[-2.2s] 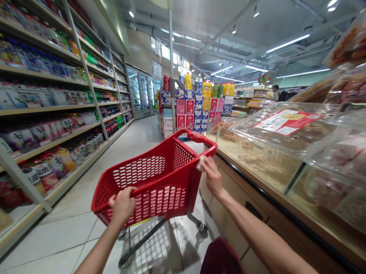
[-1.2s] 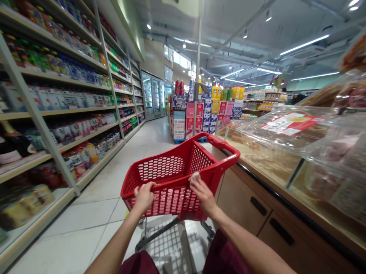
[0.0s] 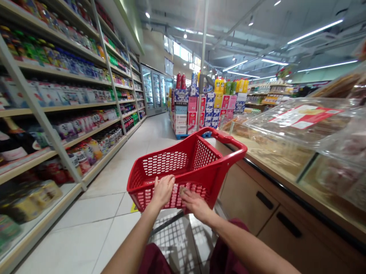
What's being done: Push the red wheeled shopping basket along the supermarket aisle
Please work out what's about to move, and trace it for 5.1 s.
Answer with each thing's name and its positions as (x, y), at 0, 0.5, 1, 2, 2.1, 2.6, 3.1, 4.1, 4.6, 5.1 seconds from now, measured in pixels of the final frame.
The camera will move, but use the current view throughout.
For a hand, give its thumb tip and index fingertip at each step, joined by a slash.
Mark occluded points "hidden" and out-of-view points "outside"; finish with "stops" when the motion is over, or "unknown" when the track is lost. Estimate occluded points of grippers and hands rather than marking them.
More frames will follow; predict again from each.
red wheeled shopping basket: (180, 177) (180, 175) (180, 175) (179, 171) stops
small white wiping cloth: (182, 192) (195, 187) (219, 161) (220, 153) (240, 143) (216, 153) (225, 148) (217, 150) (206, 155) (218, 148)
left hand: (170, 177)/(174, 176) (185, 172)/(186, 173) (193, 171)/(192, 168) (192, 179)/(191, 166) (191, 181)/(191, 166) (190, 183)/(191, 166) (190, 184)/(192, 166) (181, 188)/(181, 171) (173, 189)/(172, 173) (175, 189)/(173, 172)
right hand: (184, 199)/(178, 196) (199, 191)/(192, 188) (221, 178)/(214, 173) (230, 157)/(221, 154) (235, 153)/(228, 149) (226, 157)/(218, 154) (222, 157)/(215, 153) (215, 159)/(208, 155) (212, 161)/(204, 158) (216, 161)/(208, 155)

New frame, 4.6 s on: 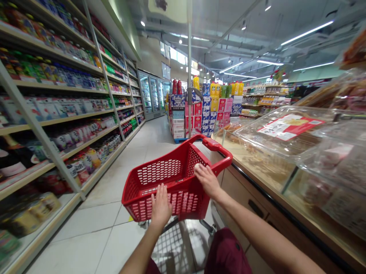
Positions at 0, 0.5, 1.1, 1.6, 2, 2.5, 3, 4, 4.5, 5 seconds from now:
red wheeled shopping basket: (173, 183) (174, 181) (176, 180) (177, 180) (177, 179) (178, 178) (178, 178) (180, 177) (180, 176) (181, 178)
small white wiping cloth: (197, 168) (209, 161) (215, 157) (199, 169) (205, 164) (219, 155) (196, 169) (192, 172) (171, 180) (176, 185)
left hand: (166, 203)/(166, 187) (168, 203)/(167, 186) (171, 201)/(171, 185) (170, 201)/(171, 184) (169, 202)/(170, 185) (168, 201)/(167, 185) (166, 202)/(166, 186) (169, 202)/(168, 186) (171, 181)/(174, 177) (175, 190)/(179, 188)
right hand: (203, 174)/(196, 171) (207, 174)/(200, 168) (213, 167)/(207, 162) (208, 173)/(201, 169) (214, 169)/(206, 166) (216, 165)/(210, 160) (206, 172)/(198, 169) (199, 176)/(191, 170) (193, 175)/(190, 169) (197, 179)/(189, 172)

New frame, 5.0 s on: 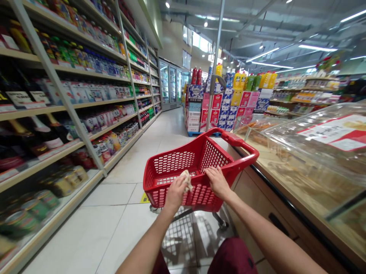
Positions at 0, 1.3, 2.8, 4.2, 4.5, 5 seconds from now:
red wheeled shopping basket: (193, 174) (189, 175) (187, 176) (185, 175) stops
small white wiping cloth: (187, 180) (172, 184) (175, 183) (189, 177) (240, 145) (227, 153)
left hand: (186, 186)/(190, 184) (169, 186)/(173, 177) (168, 187)/(172, 177) (183, 185)/(182, 171) (176, 182)/(174, 177) (175, 182)/(171, 186)
right hand: (211, 178)/(203, 169) (204, 181)/(198, 171) (204, 182)/(197, 172) (191, 182)/(189, 170) (235, 158)/(231, 148) (225, 160)/(219, 154)

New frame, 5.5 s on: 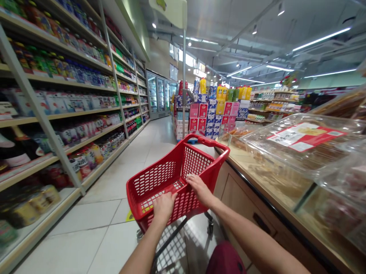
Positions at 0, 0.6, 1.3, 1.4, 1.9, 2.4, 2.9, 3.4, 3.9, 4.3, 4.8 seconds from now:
red wheeled shopping basket: (175, 183) (180, 182) (191, 179) (190, 179) (188, 176) stops
small white wiping cloth: (188, 177) (194, 185) (211, 195) (194, 196) (193, 196) (206, 193) (196, 194) (199, 195) (203, 190) (214, 191) (209, 192)
left hand: (175, 193)/(171, 198) (168, 201)/(170, 197) (171, 211)/(180, 202) (174, 211)/(183, 201) (173, 211)/(181, 201) (173, 212)/(180, 201) (172, 213)/(179, 201) (175, 216)/(179, 201) (173, 217)/(179, 202) (174, 216)/(180, 202) (184, 204)/(184, 207)
right hand: (196, 180)/(190, 176) (193, 193)/(187, 188) (206, 204)/(201, 194) (198, 206)/(194, 196) (201, 203)/(194, 196) (205, 203)/(199, 192) (202, 204)/(196, 194) (202, 203)/(196, 194) (202, 204)/(196, 194) (208, 202)/(203, 191) (212, 198)/(207, 191)

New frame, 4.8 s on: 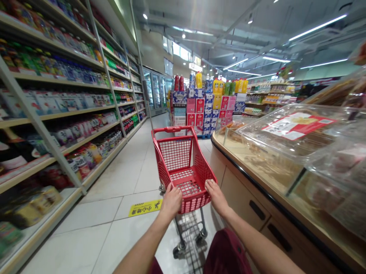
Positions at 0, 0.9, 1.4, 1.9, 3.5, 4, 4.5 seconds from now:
red wheeled shopping basket: (184, 171) (175, 177) (174, 179) (177, 177) (173, 176) (174, 177) (174, 179)
small white wiping cloth: (207, 183) (218, 176) (199, 173) (159, 170) (215, 171) (201, 173) hidden
left hand: (183, 196)/(183, 198) (163, 185)/(166, 172) (165, 189)/(168, 174) (143, 185)/(149, 172) (168, 189)/(172, 175) (169, 190)/(173, 176) (129, 182)/(136, 168)
right hand: (210, 190)/(205, 183) (214, 181)/(208, 173) (199, 180)/(193, 170) (170, 182)/(161, 170) (215, 178)/(208, 170) (205, 178)/(199, 171) unknown

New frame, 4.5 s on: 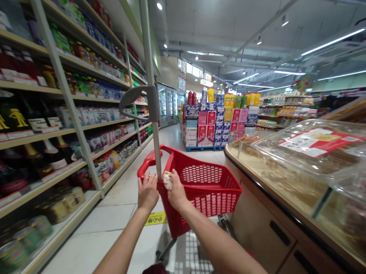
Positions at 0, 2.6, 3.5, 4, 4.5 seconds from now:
red wheeled shopping basket: (193, 188) (196, 199) (196, 205) stops
small white wiping cloth: hidden (260, 205) (226, 197) (251, 202) (225, 200)
left hand: (154, 187)/(159, 175) (200, 205)/(200, 198) (195, 213)/(200, 203) stops

